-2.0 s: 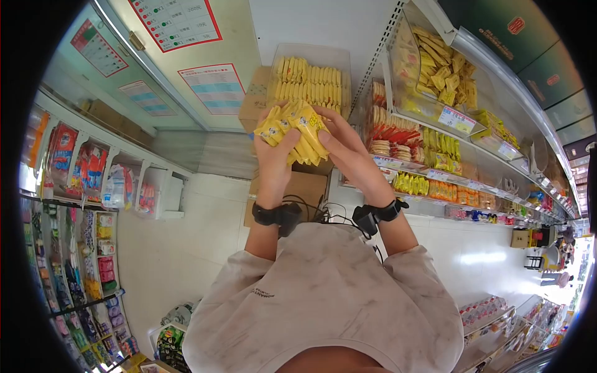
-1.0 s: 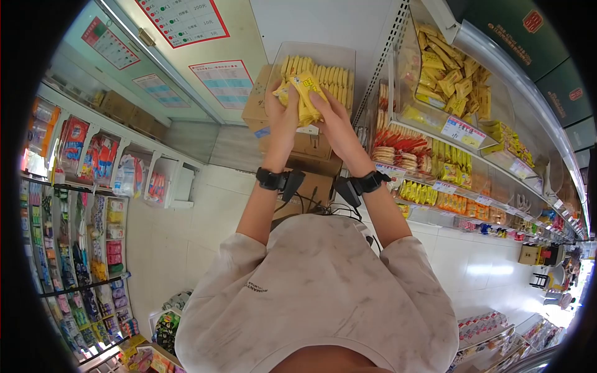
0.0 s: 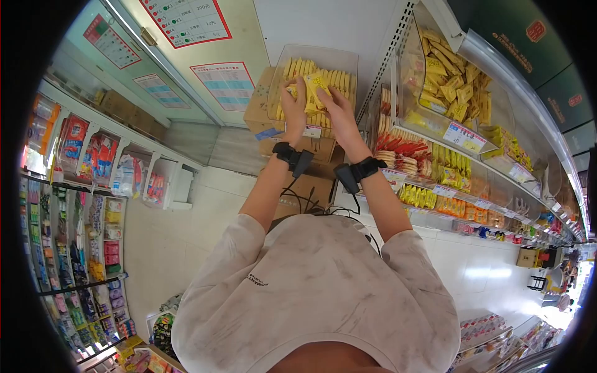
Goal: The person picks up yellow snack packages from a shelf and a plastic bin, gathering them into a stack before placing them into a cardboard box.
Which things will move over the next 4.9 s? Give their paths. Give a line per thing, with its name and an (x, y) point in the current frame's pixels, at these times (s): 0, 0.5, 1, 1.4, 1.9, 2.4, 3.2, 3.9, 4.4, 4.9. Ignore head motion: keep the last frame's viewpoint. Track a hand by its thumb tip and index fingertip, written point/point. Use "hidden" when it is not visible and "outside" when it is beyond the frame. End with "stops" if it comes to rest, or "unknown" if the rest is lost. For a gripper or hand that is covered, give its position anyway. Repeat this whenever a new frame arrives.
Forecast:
bunch of yellow snack packs: (312, 90) (309, 88) (307, 89) (309, 84) (320, 74) (318, 75) (318, 76) (323, 71) stops
few yellow snack packs: hidden hidden hidden hidden hidden hidden hidden (329, 97) (348, 98) (348, 84)
left hand: (300, 81)/(298, 81) (292, 86)/(293, 86) (303, 87)/(303, 88) (300, 87)/(300, 86) (305, 87)/(303, 88) (306, 87)/(306, 90) (306, 88)/(305, 91) (312, 78)/(314, 85) (335, 83)/(339, 84) (329, 100)/(335, 88)
right hand: (322, 90)/(325, 88) (308, 93)/(321, 81) (308, 92)/(319, 75) (307, 88)/(313, 73) (316, 74)/(332, 63) (313, 78)/(323, 74) (312, 82)/(325, 76) (313, 98)/(320, 91) (348, 112)/(360, 98) (348, 95)/(358, 80)

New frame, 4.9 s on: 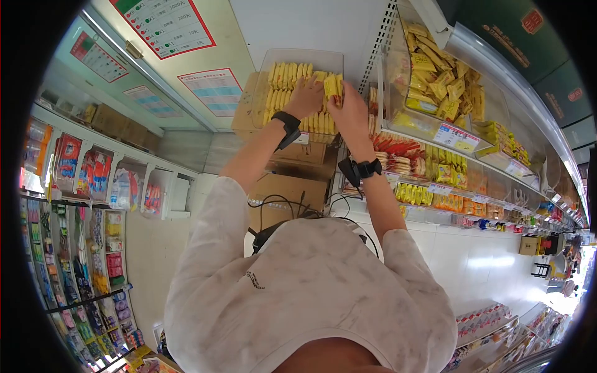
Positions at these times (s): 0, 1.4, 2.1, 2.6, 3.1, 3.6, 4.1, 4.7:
few yellow snack packs: (333, 87) (324, 74) (326, 73) (326, 73) hidden hidden hidden hidden
pair of yellow snack packs: hidden hidden hidden hidden hidden (442, 88) (473, 92) (331, 139)
left hand: (316, 103)/(322, 91) (307, 97)/(317, 78) (311, 101)/(322, 81) (321, 101)/(330, 87) (326, 104)/(326, 90) (341, 89)/(338, 78) (355, 111)/(359, 102) (335, 150)/(333, 122)
right hand: (333, 99)/(342, 82) (318, 80)/(324, 76) (323, 135)/(315, 126) (341, 178)/(330, 166) (464, 110)/(461, 94) (439, 96)/(439, 81) (473, 116)/(482, 104) (348, 156)/(352, 137)

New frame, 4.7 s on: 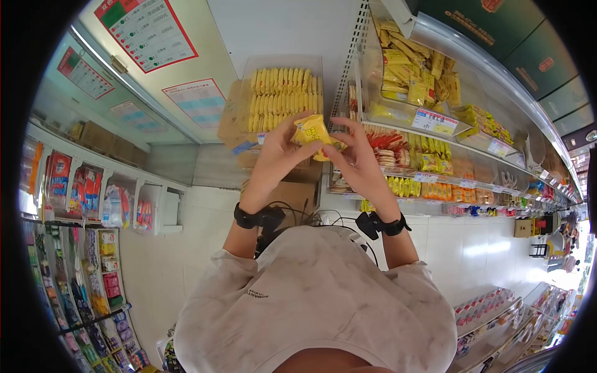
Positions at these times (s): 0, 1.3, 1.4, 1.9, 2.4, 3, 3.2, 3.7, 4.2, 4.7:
pair of yellow snack packs: (314, 135) (311, 74) (313, 69) (313, 69) (318, 78) stops
left hand: (319, 143)/(315, 117) (298, 81)/(293, 80) (301, 86)/(298, 86) (304, 83)/(298, 85) (303, 81)/(298, 76) (312, 93)/(313, 79) (316, 102)/(312, 101) (300, 95)/(297, 85) (288, 156)/(275, 155) (304, 171)/(305, 129)
right hand: (331, 147)/(334, 129) (310, 80)/(318, 70) (311, 74)/(319, 66) (307, 72)/(313, 65) (313, 72)/(313, 67) (308, 126)/(303, 121) (320, 137)/(314, 130) (359, 162)/(353, 154) (391, 168)/(386, 157) (418, 87)/(424, 73)

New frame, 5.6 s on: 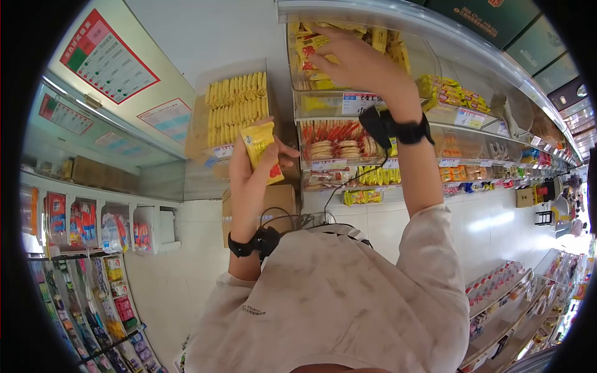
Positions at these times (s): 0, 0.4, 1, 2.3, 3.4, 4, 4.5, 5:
stack of yellow snack packs: (262, 151) (253, 153) (268, 155) (256, 155) (265, 152) (247, 149) (253, 153) (259, 149)
yellow snack pack: hidden hidden hidden (335, 48) (281, 118) (255, 140) hidden hidden
left hand: (275, 143)/(273, 123) (228, 134)/(261, 120) (243, 136)/(274, 125) (249, 135)/(260, 119) (253, 138)/(264, 119) (244, 142)/(246, 125) (248, 148)/(240, 128) (257, 143)/(251, 119)
right hand: (314, 63)/(319, 57) (322, 64)/(316, 49) (286, 182)/(269, 175) (346, 76)/(339, 64) (307, 152)/(301, 130) (278, 178)/(265, 156) (332, 49)/(339, 44) (291, 163)/(276, 143)

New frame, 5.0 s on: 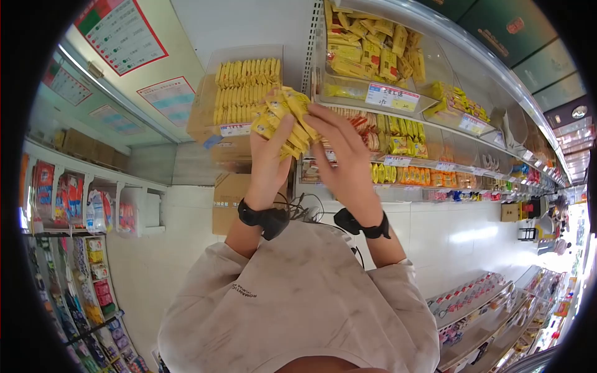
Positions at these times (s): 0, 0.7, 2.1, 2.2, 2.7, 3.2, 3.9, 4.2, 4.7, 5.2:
stack of yellow snack packs: (287, 121) (269, 129) (285, 132) (283, 133) (269, 131) (292, 127) (276, 125) (274, 120) (264, 126) (261, 127)
yellow snack pack: hidden hidden (401, 47) (375, 58) (372, 47) (308, 123) (300, 119) (298, 118) (280, 131) (270, 133)
left hand: (285, 116)/(278, 94) (273, 123)/(258, 102) (290, 125)/(280, 104) (289, 128)/(279, 107) (273, 127)/(262, 105) (295, 127)/(292, 105) (284, 128)/(271, 107) (277, 125)/(264, 110) (222, 124)/(248, 111) (225, 119)/(251, 107)
right hand: (319, 139)/(311, 115) (354, 74)/(353, 58) (391, 51)/(401, 34) (368, 71)/(368, 54) (376, 63)/(380, 41) (316, 155)/(302, 128) (302, 124)/(299, 94) (298, 124)/(296, 100) (273, 149)/(276, 113) (263, 148)/(270, 111)

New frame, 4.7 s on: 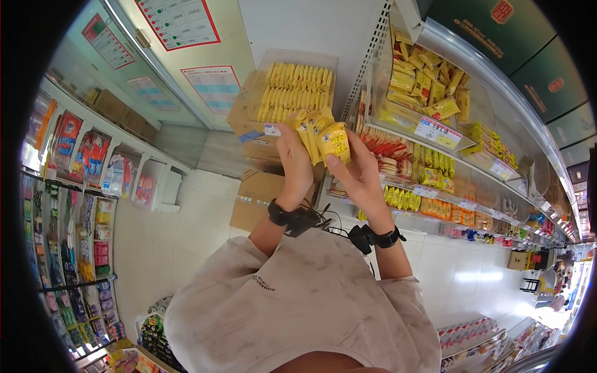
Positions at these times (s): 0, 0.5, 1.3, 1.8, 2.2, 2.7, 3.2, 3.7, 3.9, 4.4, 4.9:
stack of yellow snack packs: (320, 136) (316, 136) (311, 143) (310, 137) (302, 140) (283, 140) (277, 88) stops
left hand: (279, 124)/(304, 118) (281, 119)/(308, 114) (277, 126)/(313, 117) (314, 138)/(309, 112) (290, 141)/(310, 120) (276, 134)/(289, 123) (229, 123)/(246, 118) (219, 130)/(231, 125) (225, 126)/(236, 124) (279, 110)/(276, 100) (282, 114)/(273, 95)
right hand: (326, 160)/(334, 126) (316, 157)/(328, 123) (323, 152)/(327, 131) (319, 154)/(326, 127) (305, 161)/(321, 122) (279, 156)/(293, 129) (267, 97)/(292, 91) (264, 96)/(290, 89) (263, 89)/(284, 94) (281, 95)/(287, 98) (278, 96)/(283, 100)

